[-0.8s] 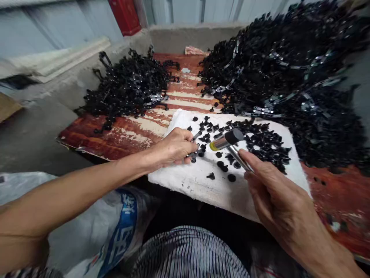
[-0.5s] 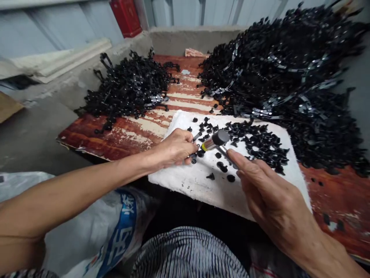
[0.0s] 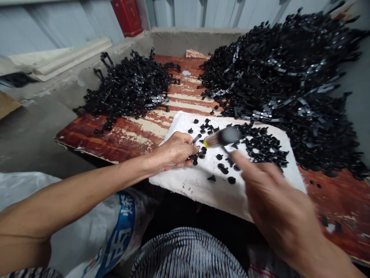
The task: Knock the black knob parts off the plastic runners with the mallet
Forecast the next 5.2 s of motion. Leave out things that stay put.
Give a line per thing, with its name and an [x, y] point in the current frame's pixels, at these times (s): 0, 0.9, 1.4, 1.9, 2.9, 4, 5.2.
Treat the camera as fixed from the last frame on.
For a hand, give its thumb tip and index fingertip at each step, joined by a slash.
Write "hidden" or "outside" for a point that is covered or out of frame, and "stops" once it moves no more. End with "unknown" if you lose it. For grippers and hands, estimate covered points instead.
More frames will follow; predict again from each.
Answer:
mallet with yellow tip: [231, 154] [235, 151] [247, 150] [216, 151] [236, 162] [235, 162] [230, 157]
black plastic runner: [195, 150] [195, 149] [194, 150] [180, 145] [191, 145] [191, 145] [195, 144]
left hand: [196, 150]/[195, 151] [198, 150]/[193, 152] [195, 151]/[193, 153] [186, 142]/[183, 141] [196, 140]/[194, 141] stops
right hand: [250, 183]/[233, 153] [252, 179]/[234, 148] [249, 178]/[235, 150] [238, 170]/[219, 153] [249, 181]/[238, 161] [248, 183]/[238, 161] [245, 180]/[231, 157]

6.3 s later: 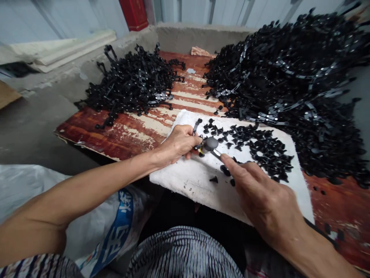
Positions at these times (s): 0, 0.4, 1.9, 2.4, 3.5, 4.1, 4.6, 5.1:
mallet with yellow tip: [218, 154] [218, 155] [255, 163] [254, 162] [231, 135] [212, 123] [208, 126] [224, 107]
black plastic runner: [197, 142] [197, 142] [184, 133] stops
left hand: [200, 141]/[198, 139] [199, 141]/[196, 141] [187, 128]/[182, 136] [186, 129]/[183, 138] [186, 130]/[181, 135] [184, 130]/[180, 134] stops
right hand: [248, 184]/[228, 155] [246, 181]/[228, 154] [259, 179]/[254, 159] [258, 179]/[253, 161] [243, 152]/[232, 132] [224, 136]/[212, 120] [222, 135]/[210, 121] [231, 128]/[218, 106]

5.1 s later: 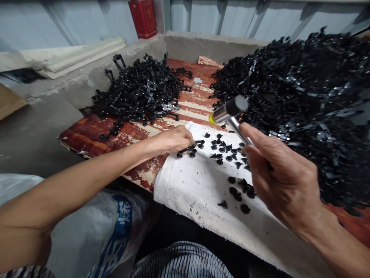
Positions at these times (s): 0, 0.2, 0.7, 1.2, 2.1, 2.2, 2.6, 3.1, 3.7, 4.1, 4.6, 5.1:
mallet with yellow tip: [240, 131] [223, 142] [235, 146] [233, 146] [232, 140] [236, 137] [215, 143] [233, 138] [243, 173] [254, 177] [263, 179] [289, 209]
black plastic runner: [190, 148] [191, 147] [191, 146] [190, 147] [190, 147] [190, 147] [189, 147] [193, 152] [205, 162] [195, 169] [206, 172] [210, 170]
left hand: [190, 145]/[189, 151] [191, 144]/[188, 151] [192, 143]/[189, 149] [193, 144]/[188, 150] [192, 145]/[188, 150] [192, 146]/[188, 150] [191, 146]/[188, 151] [198, 149]/[190, 156] [207, 154]/[197, 167] [204, 162]/[199, 170] [213, 168]/[210, 176] [227, 169]/[214, 172]
right hand: [246, 153]/[233, 129] [239, 159]/[226, 138] [244, 163]/[233, 142] [242, 163]/[230, 143] [243, 158]/[229, 135] [243, 157]/[228, 134] [239, 161]/[222, 140] [233, 152]/[226, 135] [230, 173]/[233, 165] [252, 185]/[245, 177] [271, 193]/[262, 179] [302, 229]/[286, 208]

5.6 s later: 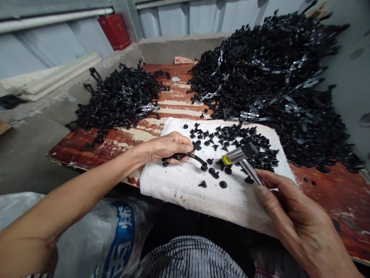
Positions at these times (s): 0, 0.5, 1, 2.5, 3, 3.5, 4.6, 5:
mallet with yellow tip: [253, 175] [254, 174] [244, 166] [232, 138] [266, 148] [302, 159] [320, 170] [339, 168]
black plastic runner: [184, 155] [184, 155] [183, 155] [181, 153] [138, 83] hidden hidden hidden
left hand: [199, 152]/[187, 157] [199, 152]/[187, 157] [198, 154]/[185, 158] [192, 155]/[181, 154] [134, 83]/[136, 91] [198, 116]/[201, 121] [237, 123]/[241, 123] [261, 101]/[266, 92]
right hand: [262, 187]/[253, 175] [261, 187]/[252, 175] [253, 180]/[242, 161] [236, 155]/[222, 135] unknown

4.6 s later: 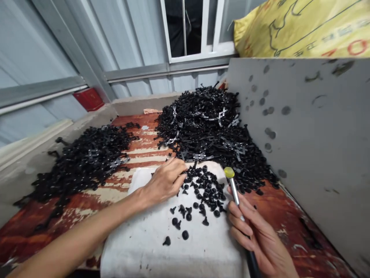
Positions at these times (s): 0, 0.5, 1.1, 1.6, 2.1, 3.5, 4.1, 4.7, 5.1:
mallet with yellow tip: [238, 207] [247, 202] [251, 210] [244, 209] [245, 216] [251, 222] [254, 225] [246, 229] [247, 229]
black plastic runner: hidden hidden hidden hidden [178, 148] [198, 158] [224, 203] [224, 228] [167, 231]
left hand: [184, 174]/[188, 172] [204, 147]/[207, 139] [203, 141]/[203, 136] [192, 144]/[192, 139] [189, 141]/[186, 141] [200, 148]/[205, 153] [215, 193]/[209, 196] [223, 221]/[221, 231] [173, 222]/[168, 223]
right hand: [238, 204]/[230, 194] [249, 202]/[236, 193] [249, 203]/[237, 192] [243, 205]/[234, 195] [242, 207]/[235, 196] [244, 209]/[240, 199] [249, 208]/[244, 204] [239, 222]/[234, 214] [238, 219]/[235, 212]

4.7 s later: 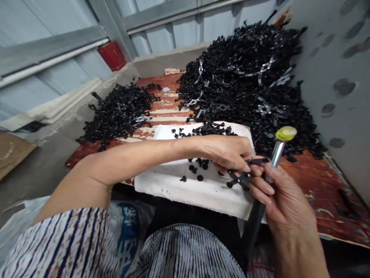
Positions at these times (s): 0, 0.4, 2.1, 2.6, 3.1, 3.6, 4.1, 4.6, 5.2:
black plastic runner: [243, 173] [186, 166] [171, 183] [167, 165] [173, 163] stops
left hand: [242, 169]/[240, 172] [192, 161]/[187, 160] [177, 175]/[175, 176] [171, 160]/[170, 159] [178, 160]/[173, 156] [178, 162]/[172, 159] [179, 162]/[172, 162] stops

